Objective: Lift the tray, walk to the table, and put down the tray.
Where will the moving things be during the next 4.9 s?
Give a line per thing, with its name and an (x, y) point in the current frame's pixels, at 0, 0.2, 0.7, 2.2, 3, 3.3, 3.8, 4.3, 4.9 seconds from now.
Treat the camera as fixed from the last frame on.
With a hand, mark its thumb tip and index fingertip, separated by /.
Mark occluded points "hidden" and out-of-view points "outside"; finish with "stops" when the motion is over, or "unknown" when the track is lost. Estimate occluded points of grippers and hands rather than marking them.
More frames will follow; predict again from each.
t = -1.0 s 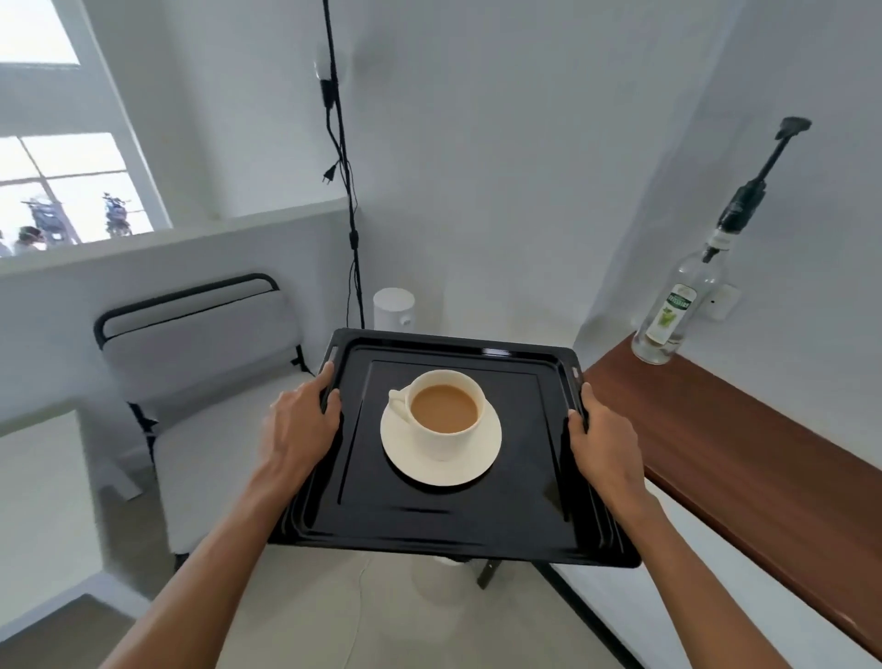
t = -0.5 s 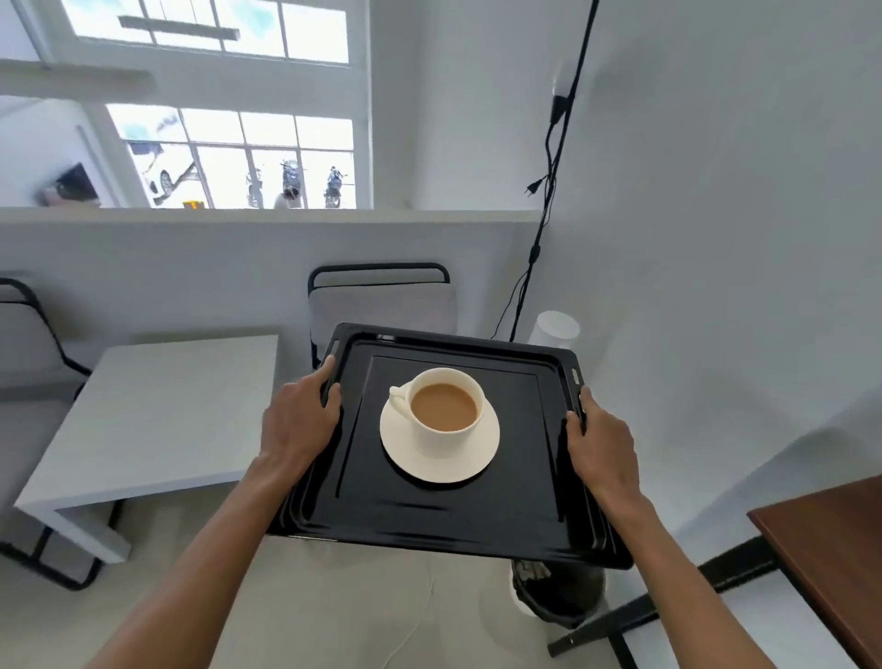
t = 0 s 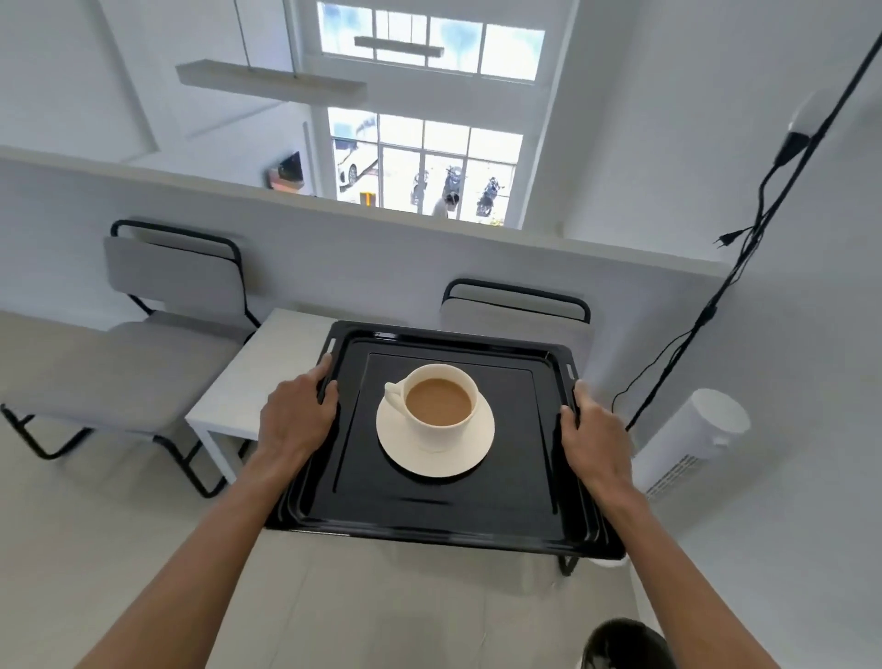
black tray with coffee cup and saucer: (448, 436) (416, 411) (360, 351) (307, 324) (306, 361) stops
left hand: (332, 380)/(328, 351) (302, 368)/(295, 342) (264, 314)/(260, 295) (262, 302)/(261, 289) (269, 340)/(271, 327) (271, 343)/(273, 330) stops
right hand: (569, 404)/(579, 382) (524, 376)/(536, 352) (453, 324)/(466, 305) (366, 321)/(380, 311) (359, 360)/(372, 352) stops

